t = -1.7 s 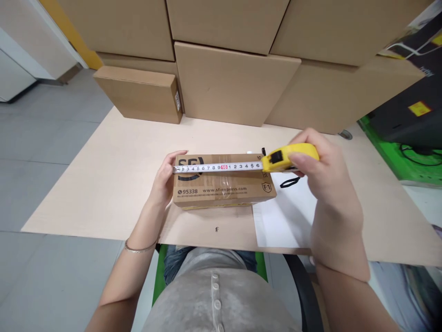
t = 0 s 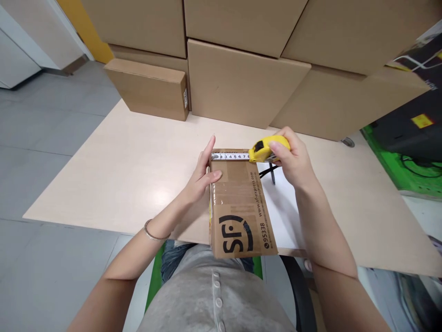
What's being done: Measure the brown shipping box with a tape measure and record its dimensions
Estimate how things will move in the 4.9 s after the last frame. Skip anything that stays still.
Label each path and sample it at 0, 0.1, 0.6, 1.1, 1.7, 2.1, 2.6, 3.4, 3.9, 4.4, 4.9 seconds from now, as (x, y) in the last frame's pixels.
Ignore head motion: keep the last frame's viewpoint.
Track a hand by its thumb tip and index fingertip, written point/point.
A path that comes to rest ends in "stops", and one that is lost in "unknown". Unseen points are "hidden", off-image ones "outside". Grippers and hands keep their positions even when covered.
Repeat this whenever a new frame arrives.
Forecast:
brown SF Express shipping box: (240, 203) (239, 203) (238, 203) (240, 204) (235, 204) (236, 204) (236, 205) (215, 211) (218, 211) (229, 199) (225, 188)
yellow tape measure: (269, 149) (276, 150) (268, 141) (250, 148) (255, 152) (281, 156) (279, 154) (221, 170) (234, 159) stops
black pen: (271, 171) (271, 171) (271, 171) (271, 171) (271, 171) (271, 171) (271, 171) (271, 171) (271, 167) (271, 165) (299, 180)
left hand: (220, 171)/(215, 138) (220, 172)/(223, 145) (220, 171)/(209, 136) (224, 172)/(219, 140) (221, 155)/(222, 150) (221, 157)/(222, 151) (218, 155)/(222, 150) (194, 172)/(194, 161) (201, 184)/(196, 159) (207, 180)/(192, 156) (205, 169)/(197, 145)
right hand: (266, 141)/(273, 148) (276, 141)/(281, 148) (270, 131)/(272, 140) (237, 143)/(252, 148) (255, 142)/(260, 153) (284, 147)/(286, 156) (277, 142)/(281, 155) (220, 168)/(225, 166) (250, 158)/(255, 165) (267, 170)/(273, 182) (263, 173)/(274, 176)

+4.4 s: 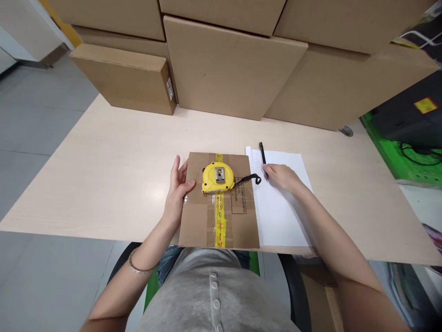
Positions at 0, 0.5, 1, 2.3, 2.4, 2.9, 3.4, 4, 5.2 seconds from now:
brown SF Express shipping box: (219, 200) (214, 188) (216, 182) (219, 182) stops
black pen: (264, 160) (292, 177) (289, 171) (284, 170) (284, 170) (285, 169) (286, 169) (287, 169) (273, 156)
left hand: (194, 181)/(178, 155) (191, 169)/(182, 143) (194, 162)/(189, 139) (199, 164)/(193, 139) stops
right hand: (260, 165)/(266, 177) (255, 170)/(267, 172) (252, 172)/(263, 175) (252, 174)/(262, 177) (253, 174)/(263, 177) (254, 175)/(264, 178) (254, 175)/(264, 178) (254, 174)/(265, 177) (259, 165)/(271, 176)

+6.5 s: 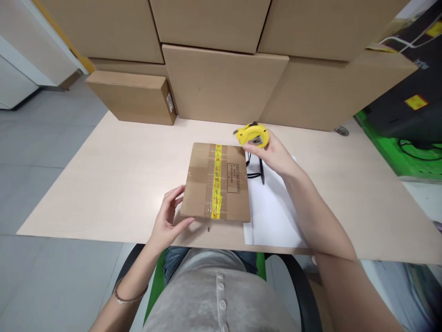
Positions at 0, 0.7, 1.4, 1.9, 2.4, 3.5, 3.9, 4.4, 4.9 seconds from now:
brown SF Express shipping box: (218, 183) (223, 180) (224, 193) (222, 189) stops
yellow tape measure: (252, 136) (223, 146) (193, 156) (224, 165) (223, 165) (283, 167) (281, 168) (256, 166) (215, 147)
left hand: (193, 218)/(180, 188) (189, 165)/(183, 142) (196, 172)/(199, 157) (195, 171)/(199, 156) (192, 164)/(197, 158) (190, 168)/(197, 159) (190, 168)/(197, 159) (191, 169)/(198, 160) (188, 167)/(197, 156)

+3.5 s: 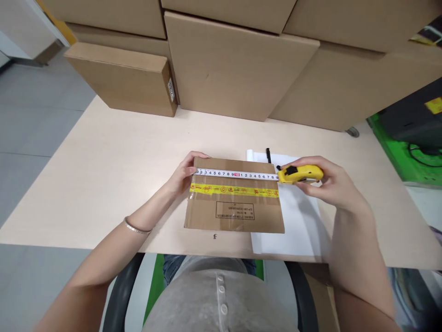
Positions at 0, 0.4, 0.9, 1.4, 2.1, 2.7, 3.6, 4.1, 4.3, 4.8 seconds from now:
brown SF Express shipping box: (235, 195) (234, 195) (236, 196) (235, 195) (231, 203) (231, 192) (226, 192) (227, 190) stops
yellow tape measure: (300, 173) (298, 174) (273, 173) (230, 151) (330, 202) (303, 171) (277, 179) (317, 184) (317, 185) (315, 180)
left hand: (197, 171)/(204, 160) (196, 171)/(203, 160) (198, 172)/(205, 161) (194, 170)/(202, 155) (163, 158)/(200, 161) (181, 198)/(183, 157) (176, 200)/(178, 160) (172, 197)/(178, 162) stops
right hand: (292, 183)/(288, 167) (289, 182)/(287, 168) (268, 183)/(260, 162) (222, 170)/(225, 148) (325, 193)/(311, 189) (283, 181)/(293, 162) (262, 190)/(263, 174) (299, 193)/(306, 176) (298, 192)/(305, 175) (296, 189)/(304, 172)

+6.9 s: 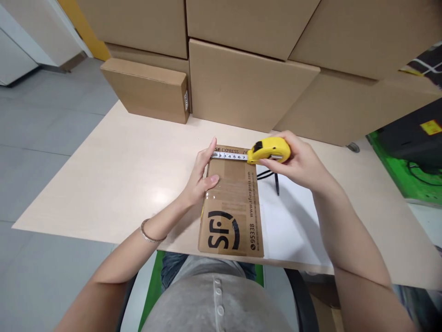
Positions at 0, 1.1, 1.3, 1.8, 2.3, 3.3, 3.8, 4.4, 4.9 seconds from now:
brown SF Express shipping box: (231, 201) (212, 200) (208, 199) (221, 206) (224, 207) (232, 204) stops
yellow tape measure: (269, 150) (228, 144) (241, 138) (228, 193) (238, 189) stops
black pen: (276, 181) (276, 181) (276, 181) (276, 181) (277, 175) (297, 188) (293, 189) stops
right hand: (256, 163)/(263, 147) (218, 160)/(227, 143) (228, 148)/(229, 120) (221, 186)/(220, 180) (280, 177)/(284, 187) (260, 187)/(268, 189) (261, 192)/(267, 192) stops

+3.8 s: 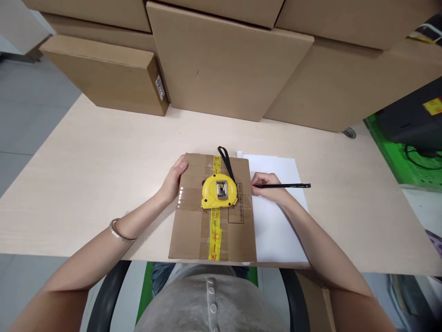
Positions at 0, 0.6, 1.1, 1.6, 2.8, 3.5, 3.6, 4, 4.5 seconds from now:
black pen: (282, 185) (281, 185) (281, 184) (282, 184) (283, 184) (283, 182) (281, 173) (258, 170) hidden
left hand: (188, 159)/(198, 162) (188, 159)/(197, 163) (188, 159)/(197, 163) (188, 158)/(198, 162) (188, 158)/(196, 162) (188, 158)/(197, 161) (189, 158)/(197, 161) (188, 158)/(197, 162) (178, 225)/(175, 190)
right hand: (248, 189)/(255, 189) (248, 189)/(255, 189) (249, 189)/(255, 189) (249, 189)/(256, 189) (250, 188)/(258, 188) (249, 187)/(257, 188) (248, 182)/(259, 187) (253, 173)/(268, 184) (222, 209)/(208, 174)

